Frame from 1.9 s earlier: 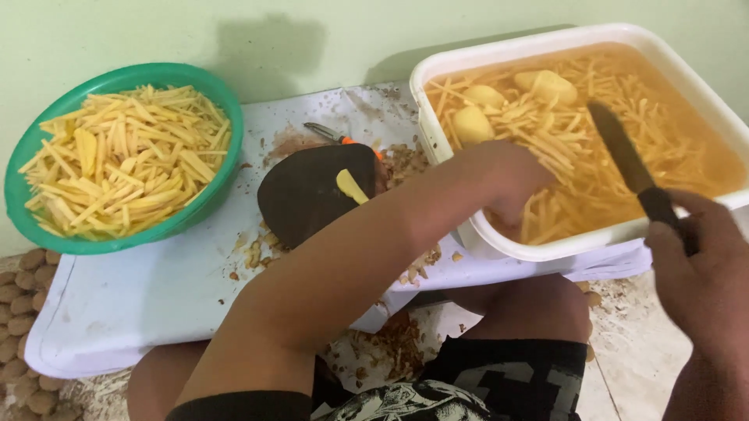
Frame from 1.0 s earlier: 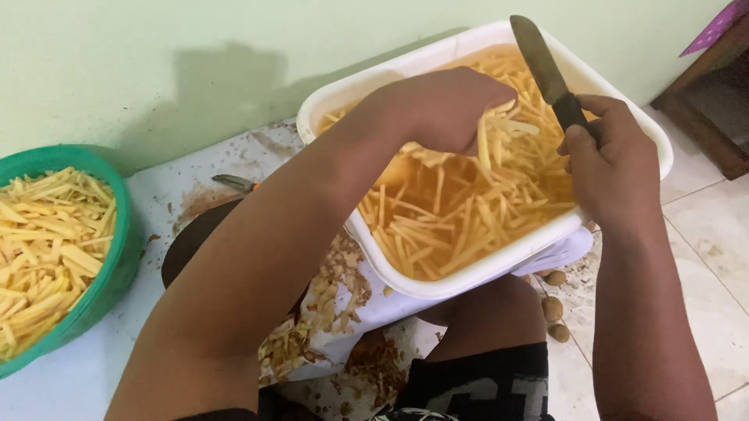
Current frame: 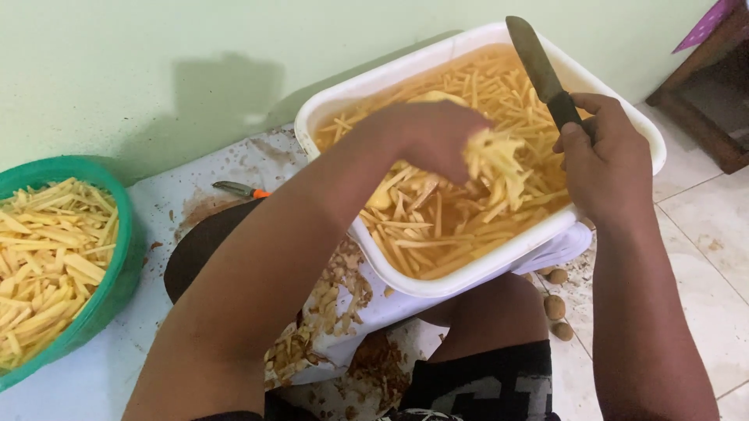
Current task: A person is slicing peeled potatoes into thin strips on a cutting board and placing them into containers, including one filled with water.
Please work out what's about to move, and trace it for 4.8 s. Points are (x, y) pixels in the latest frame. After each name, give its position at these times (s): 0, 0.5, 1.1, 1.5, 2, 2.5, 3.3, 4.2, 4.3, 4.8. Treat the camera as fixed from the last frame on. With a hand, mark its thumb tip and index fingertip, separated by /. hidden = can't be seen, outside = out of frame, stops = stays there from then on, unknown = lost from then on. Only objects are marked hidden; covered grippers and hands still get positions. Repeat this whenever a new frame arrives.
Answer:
handful of potato strips: (491, 158) (498, 76) (507, 25) (505, 13) (507, 46) (449, 155) (464, 154) hidden hidden hidden
whole peeled potato: (378, 130) (378, 130) (378, 130) (378, 130) (378, 130) hidden hidden (444, 148) (455, 153) (455, 153)
left hand: (466, 187)/(494, 127) (477, 104)/(494, 82) (486, 64)/(471, 35) (486, 55)/(488, 24) (482, 78)/(513, 41) (458, 130)/(490, 115) (444, 166)/(474, 125) (421, 175)/(433, 132) (428, 162)/(439, 137) (414, 188)/(414, 128)

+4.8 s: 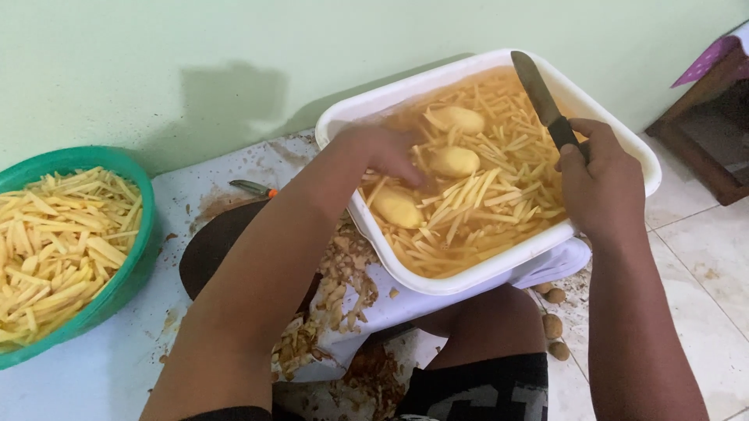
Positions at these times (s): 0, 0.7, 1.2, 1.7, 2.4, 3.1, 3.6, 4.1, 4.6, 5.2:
black-handled kitchen knife: (556, 122) (558, 119) (559, 120) (559, 120) (556, 118) (571, 113) (341, 289) (290, 293) (286, 283) (283, 285)
flat potato slice: hidden hidden hidden hidden (275, 246) (258, 261) (243, 257) (258, 267) (256, 269) (251, 274)
left hand: (424, 192)/(426, 138) (444, 126)/(449, 116) (446, 127)/(433, 123) (424, 140)/(450, 112) (267, 221)/(294, 220) (233, 253)/(249, 264) (252, 280)/(258, 270) (267, 288)/(258, 267) (266, 285)/(255, 272) (263, 284)/(246, 248)
right hand: (574, 149)/(569, 125) (575, 149)/(569, 122) (576, 149)/(573, 123) (578, 150)/(572, 123) (575, 149)/(568, 121) (587, 144)/(589, 118) (370, 331)/(362, 287) (316, 334)/(306, 293) (315, 332)/(303, 284) (307, 333)/(299, 291)

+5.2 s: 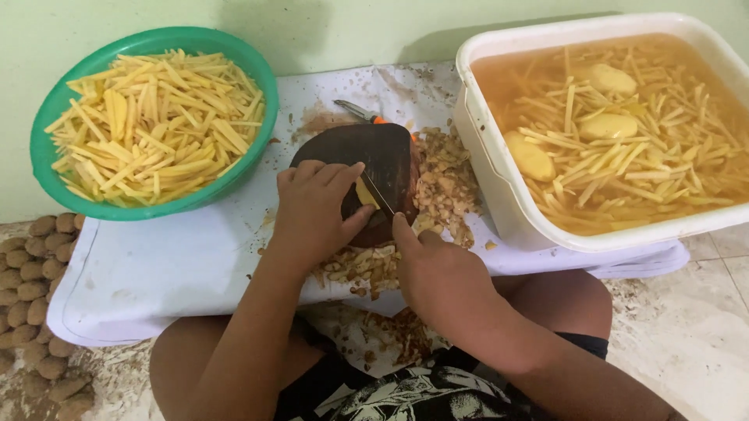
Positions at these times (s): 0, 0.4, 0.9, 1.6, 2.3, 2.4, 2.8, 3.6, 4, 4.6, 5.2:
left hand: (370, 206)/(361, 166) (367, 205)/(357, 163) (371, 208)/(358, 188) (368, 208)/(357, 191) (370, 212)/(358, 188) (371, 212)/(359, 193) (369, 212)/(354, 197) (373, 210)/(360, 185) (367, 212)/(357, 195) (366, 213)/(351, 187) (366, 213)/(353, 169)

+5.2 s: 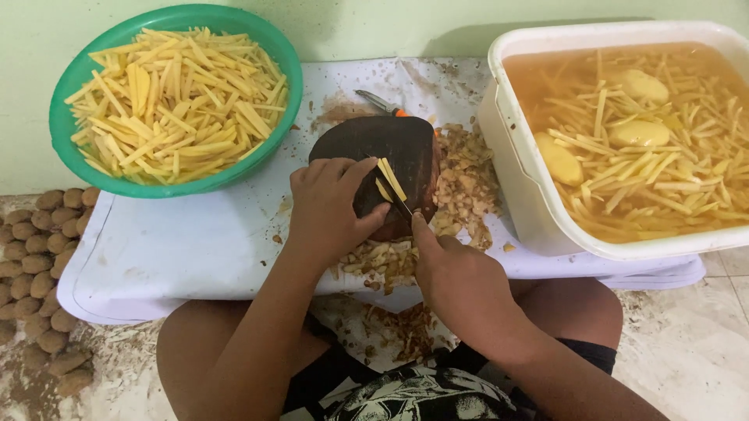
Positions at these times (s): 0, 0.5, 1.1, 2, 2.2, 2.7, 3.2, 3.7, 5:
black-handled kitchen knife: (401, 207) (403, 205) (396, 200) (429, 206) (426, 211) (415, 220) (433, 214) (665, 132) (399, 157)
flat potato slice: (389, 181) (390, 181) (389, 182) (387, 181) (387, 182) (391, 182) (408, 169) (639, 71) hidden
left hand: (385, 207)/(374, 162) (382, 204)/(372, 162) (381, 209)/(374, 194) (379, 202)/(376, 196) (382, 196)/(377, 190) (385, 197)/(382, 186) (371, 188)/(364, 180) (367, 192)/(370, 185) (350, 185)/(353, 173)
right hand: (428, 262)/(416, 217) (423, 261)/(418, 218) (423, 245)/(416, 209) (458, 228)/(445, 207) (454, 233)/(438, 212) (447, 241)/(429, 223) (468, 244)/(449, 223) (695, 189)/(682, 149) (417, 199)/(407, 176)

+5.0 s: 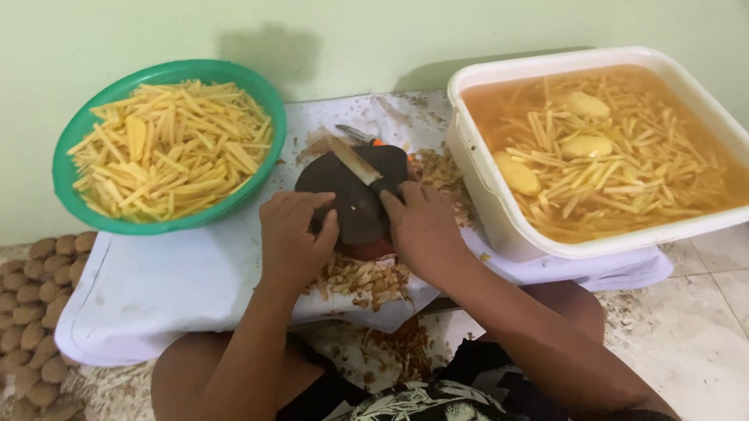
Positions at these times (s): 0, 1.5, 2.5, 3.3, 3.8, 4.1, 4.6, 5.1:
black-handled kitchen knife: (374, 181) (448, 157) stops
whole peeled potato: (586, 105) (586, 105) (586, 105) (586, 105) (586, 105) (586, 105) (588, 108) (602, 80)
large bunch of potato strips: hidden (629, 132) (626, 121) (621, 124) (612, 134) hidden hidden hidden
left hand: (333, 210)/(335, 199) (618, 189)/(607, 122) (607, 155)/(595, 106) (567, 130)/(561, 102) (539, 120)/(524, 104) (565, 134)/(554, 119) (581, 119)/(592, 96) (600, 112)/(598, 76)
right hand: (395, 218)/(385, 198) (642, 163)/(618, 120) (645, 143)/(662, 111) (652, 151)/(661, 118) (654, 149)/(658, 117) (641, 167)/(630, 139) (642, 169)/(635, 134) (634, 172)/(639, 139)

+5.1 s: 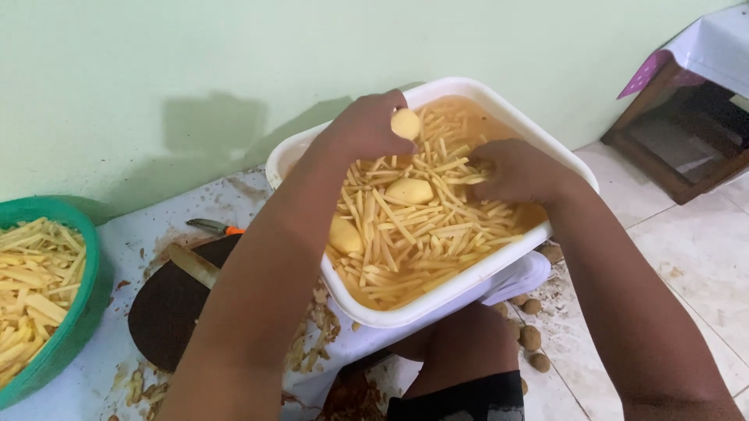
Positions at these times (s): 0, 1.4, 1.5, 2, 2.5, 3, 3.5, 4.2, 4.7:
black-handled kitchen knife: (207, 276) (207, 276) (207, 276) (207, 276) (207, 276) (207, 276) (207, 276) (207, 276) (198, 288)
whole peeled potato: (405, 124) hidden hidden hidden hidden hidden (383, 154) stops
whole peeled potato: (410, 192) (410, 192) (414, 192) (418, 168) (415, 163) (394, 136) (340, 133) (62, 321) (127, 328)
left hand: (412, 153)/(404, 119) (403, 215)/(413, 175) (421, 216)/(423, 177) (428, 199)/(435, 156) (422, 184)/(425, 147) (418, 153)/(407, 125) (372, 122)/(373, 123) (120, 322)/(99, 269) (208, 316)/(159, 279)
right hand: (465, 198)/(467, 162) (465, 174)/(469, 152) (465, 174)/(470, 152) (465, 177)/(470, 152) (467, 177)/(457, 161) (477, 146)/(471, 142) (480, 151)/(478, 148) (465, 161)/(459, 133) (248, 323)/(240, 308)

